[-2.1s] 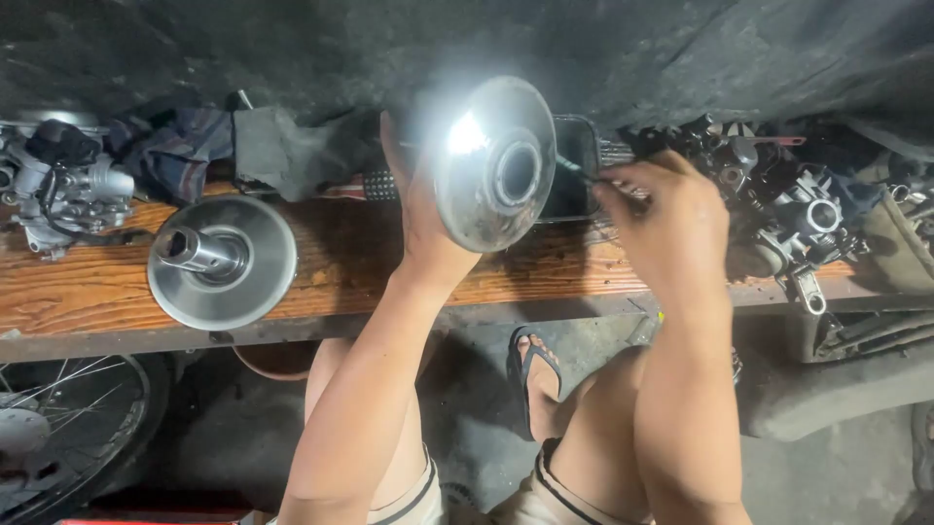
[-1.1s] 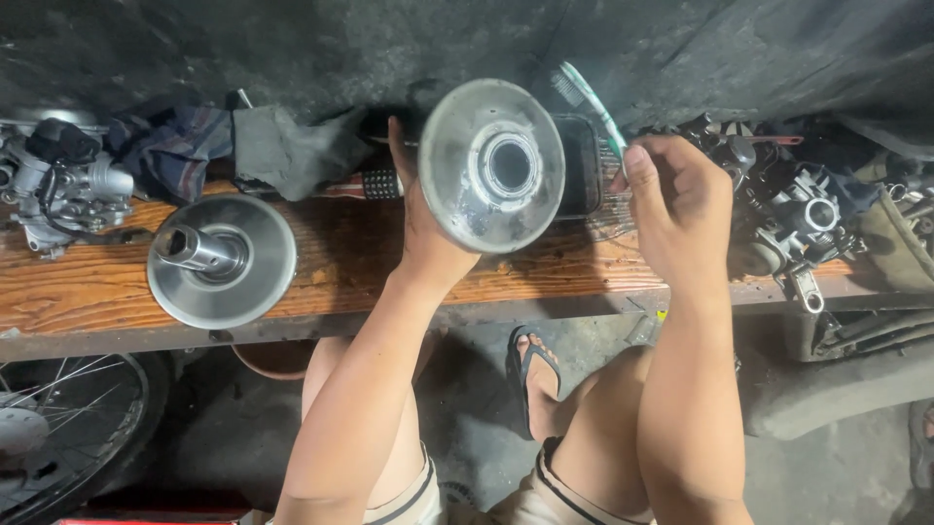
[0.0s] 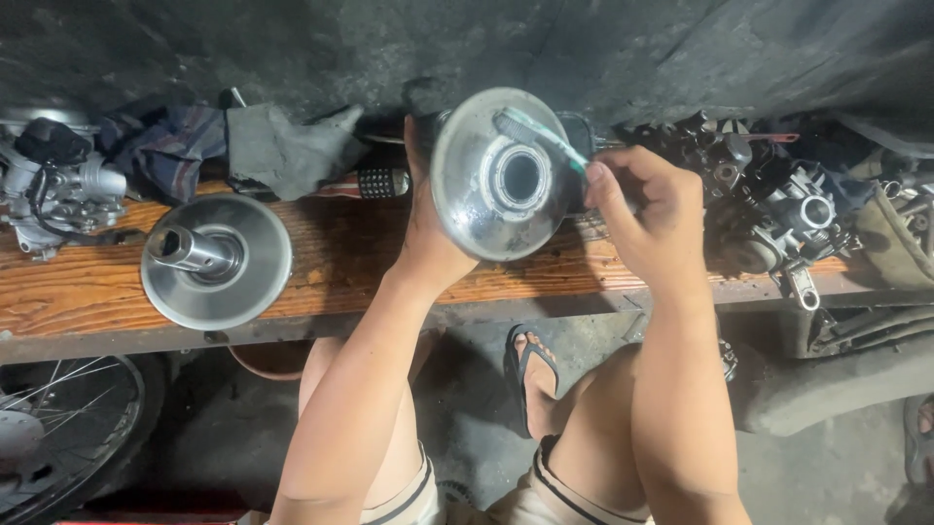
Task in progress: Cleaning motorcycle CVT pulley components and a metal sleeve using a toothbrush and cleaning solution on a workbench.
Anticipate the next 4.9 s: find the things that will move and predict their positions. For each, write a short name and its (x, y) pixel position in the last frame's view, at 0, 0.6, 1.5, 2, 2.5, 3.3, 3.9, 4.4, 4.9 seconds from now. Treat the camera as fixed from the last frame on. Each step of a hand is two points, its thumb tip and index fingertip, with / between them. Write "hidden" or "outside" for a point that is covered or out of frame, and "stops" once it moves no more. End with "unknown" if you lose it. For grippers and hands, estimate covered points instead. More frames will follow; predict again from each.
round metal CVT pulley half: (502, 174) (502, 174) (498, 162) (497, 160) (496, 159) (483, 154) (475, 148) (470, 147) (482, 144)
green and white toothbrush: (566, 152) (589, 129) (574, 127) (527, 176) (550, 150) (557, 158) (570, 135) (563, 185) (544, 167)
left hand: (526, 198)/(471, 110) (514, 194)/(471, 111) (526, 174)/(498, 123) (531, 177)/(500, 135) (528, 181)/(491, 124) (516, 174)/(466, 113) (509, 174)/(450, 111) (507, 172)/(439, 108) (513, 176)/(411, 109)
right hand: (596, 166)/(587, 178) (615, 149)/(605, 155) (591, 154)/(590, 135) (554, 192)/(544, 182) (562, 169)/(564, 156) (562, 172)/(564, 162) (583, 159)/(579, 146) (576, 193)/(576, 186) (558, 187)/(560, 174)

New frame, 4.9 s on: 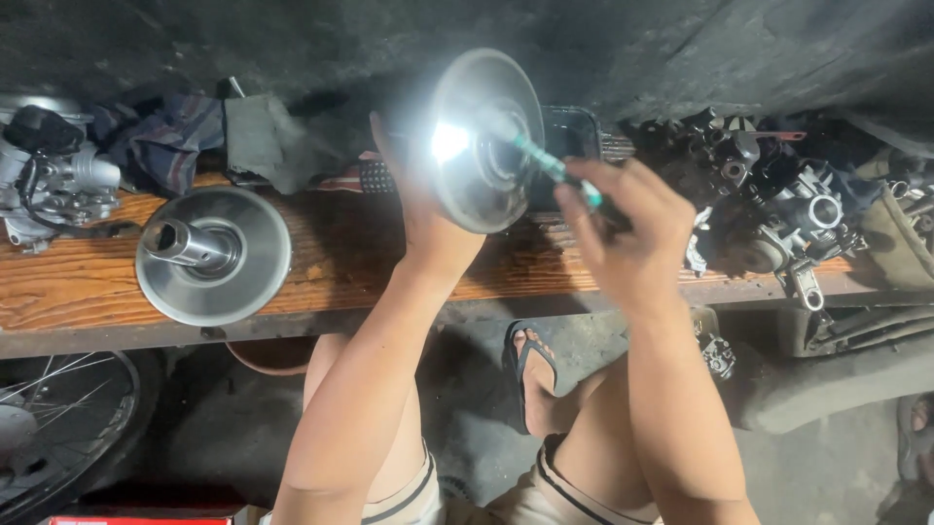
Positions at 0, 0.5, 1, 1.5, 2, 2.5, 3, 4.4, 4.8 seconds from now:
round metal CVT pulley half: (487, 140) (499, 145) (492, 136) (483, 131) (483, 142) (493, 143) (477, 155) (468, 157) (468, 164)
green and white toothbrush: (552, 165) (550, 169) (551, 188) (604, 194) (585, 176) (579, 214) (566, 222) (599, 200) (596, 175)
left hand: (518, 174)/(416, 104) (534, 174)/(491, 120) (505, 160)/(486, 112) (511, 154)/(464, 114) (440, 130)/(447, 125) (509, 157)/(496, 151) (516, 172)/(493, 168) (511, 158)/(490, 155) (503, 154)/(487, 150)
right hand: (565, 186)/(568, 172) (565, 186)/(572, 171) (570, 195)/(576, 181) (623, 204)/(624, 185) (605, 180)/(599, 173) (597, 252)/(595, 235) (572, 244)/(580, 233) (612, 221)/(612, 212) (616, 200)/(616, 192)

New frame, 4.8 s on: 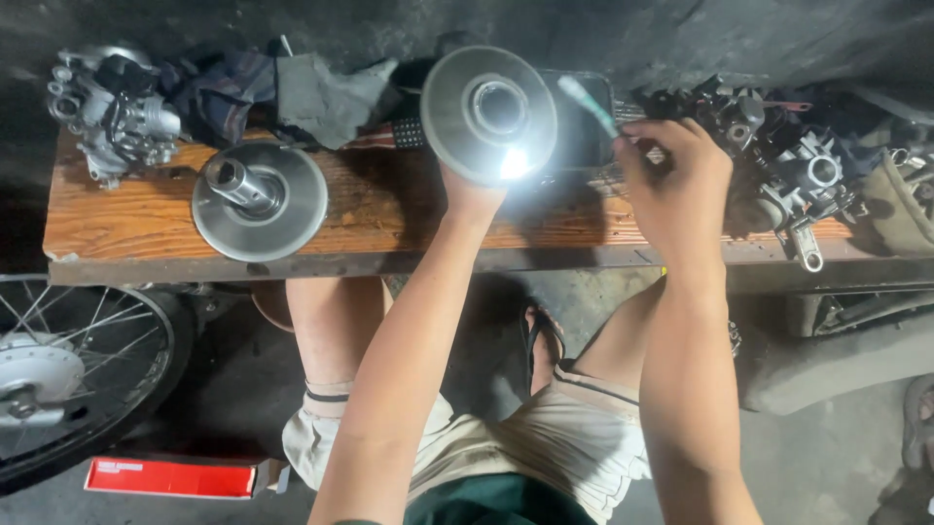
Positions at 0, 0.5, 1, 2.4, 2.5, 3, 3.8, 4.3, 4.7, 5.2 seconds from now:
round metal CVT pulley half: (489, 114) (495, 118) (493, 119) (495, 119) (493, 119) (492, 121) (492, 120) (497, 126) (504, 127) (509, 125)
green and white toothbrush: (606, 121) (581, 114) (544, 198) (597, 134) (607, 119) (605, 143) (596, 163) (552, 118) (567, 104) (499, 171)
left hand: (521, 102)/(506, 102) (510, 102)/(504, 103) (501, 95)/(502, 97) (462, 91)/(496, 90) (461, 88)/(496, 87) (450, 90)/(496, 85) (437, 93)/(495, 82) (433, 94)/(496, 78) (429, 104)/(494, 82) (430, 113)/(493, 86)
right hand: (624, 144)/(623, 137) (594, 132)/(593, 133) (547, 215)/(559, 216) (605, 150)/(607, 148) (615, 137)/(618, 136) (621, 164)/(622, 159) (605, 177)/(604, 178) (563, 135)/(563, 131) (578, 120)/(581, 120) (509, 180)/(511, 179)

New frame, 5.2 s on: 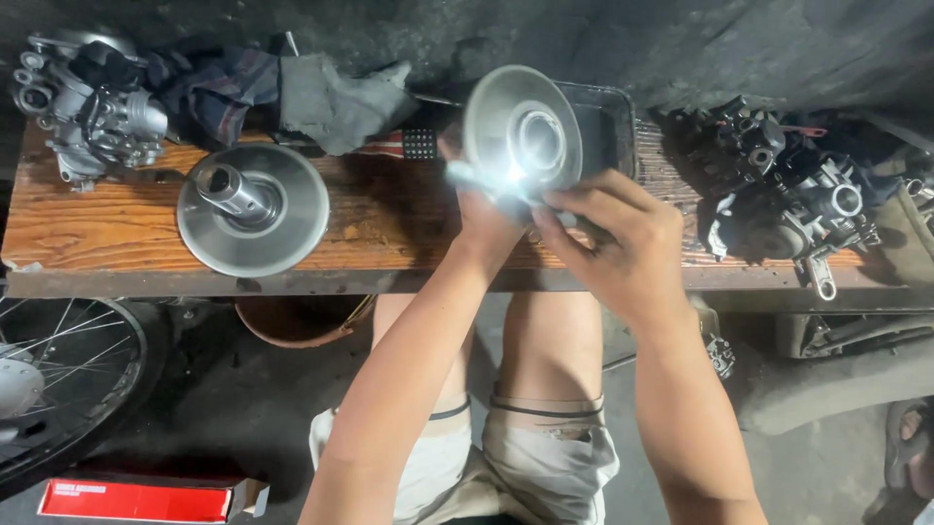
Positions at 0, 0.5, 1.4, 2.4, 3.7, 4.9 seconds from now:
round metal CVT pulley half: (524, 140) (526, 141) (504, 122) (508, 112) (544, 118) (543, 105)
green and white toothbrush: (525, 194) (560, 110) (621, 143) (586, 219) (612, 114) (602, 184)
left hand: (441, 124)/(509, 99) (553, 143)/(528, 109) (551, 162)/(485, 102) (576, 155)/(525, 93) (542, 146)/(552, 102) (551, 134)/(546, 112)
right hand: (536, 204)/(539, 203) (573, 133)/(579, 120) (635, 156)/(640, 147) (593, 239)/(599, 231) (620, 135)/(629, 123) (607, 209)/(619, 196)

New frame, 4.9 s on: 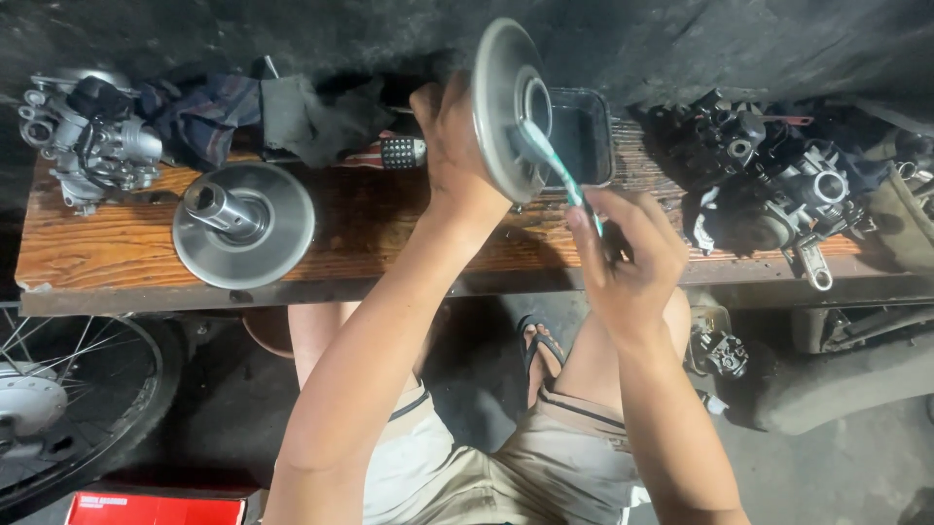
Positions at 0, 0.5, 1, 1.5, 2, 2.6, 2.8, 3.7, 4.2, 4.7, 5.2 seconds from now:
round metal CVT pulley half: (514, 109) (547, 108) (571, 101) (607, 90) (632, 81) (568, 99) (540, 101) (516, 108) (524, 105) (528, 107) (509, 92)
green and white toothbrush: (569, 182) (610, 108) (660, 73) (733, 81) (772, 73) (709, 78) (674, 72) (628, 118) (595, 112) (546, 78) (628, 113)
left hand: (524, 137)/(516, 116) (531, 112)/(536, 68) (497, 125)/(508, 50) (526, 159)/(517, 168) (572, 148)/(529, 171) (571, 121)/(546, 67) (552, 115)/(515, 57) (533, 109)/(466, 53) (539, 101)/(474, 44) (545, 110)/(487, 34) (524, 91)/(450, 20)
right hand: (575, 207)/(587, 194) (599, 143)/(609, 152) (641, 93)/(654, 151) (691, 79)/(677, 123) (718, 73)/(702, 75) (647, 92)/(645, 82) (652, 97)/(638, 101) (647, 147)/(644, 132) (611, 140)/(619, 117) (581, 90)/(579, 70) (641, 134)/(652, 109)

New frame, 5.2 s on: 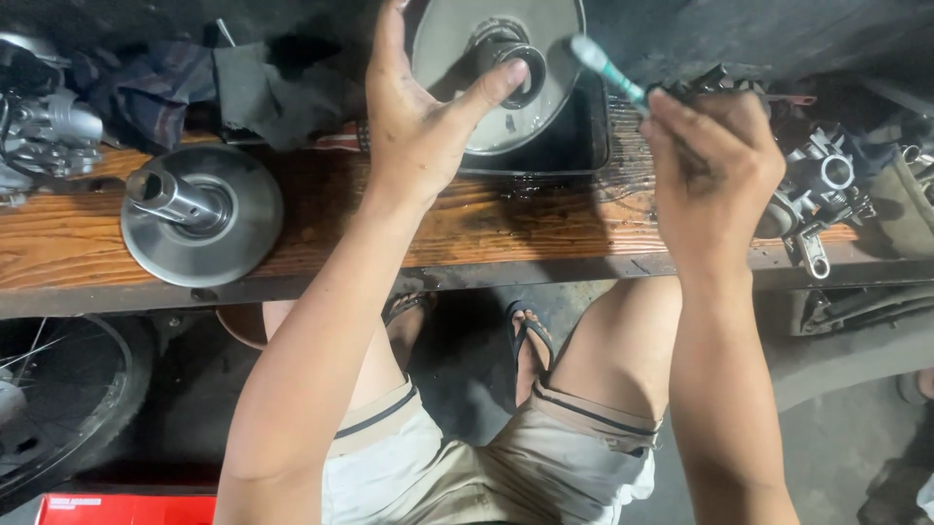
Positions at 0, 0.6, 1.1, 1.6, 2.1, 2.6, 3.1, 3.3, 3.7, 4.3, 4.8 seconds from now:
round metal CVT pulley half: (501, 66) (492, 55) (505, 50) (520, 51) (489, 47) (487, 46) (490, 53) (481, 52) (490, 53) (509, 52) (525, 56)
green and white toothbrush: (632, 92) (613, 145) (576, 155) (502, 161) (552, 149) (565, 156) (562, 132) (544, 146) (607, 134) (614, 151) (567, 150)
left hand: (517, 65)/outside (510, 59)/outside (520, 74)/outside (531, 68)/(466, 0) (511, 61)/outside (512, 61)/outside (512, 63)/outside (505, 59)/outside (522, 67)/outside (538, 85)/outside (546, 88)/outside
right hand: (645, 115)/(659, 87) (634, 152)/(623, 145) (605, 180)/(591, 156) (517, 182)/(513, 161) (565, 183)/(563, 165) (579, 189)/(578, 165) (584, 167)/(577, 151) (564, 181)/(559, 160) (632, 163)/(627, 140) (644, 160)/(629, 136) (595, 158)/(583, 140)

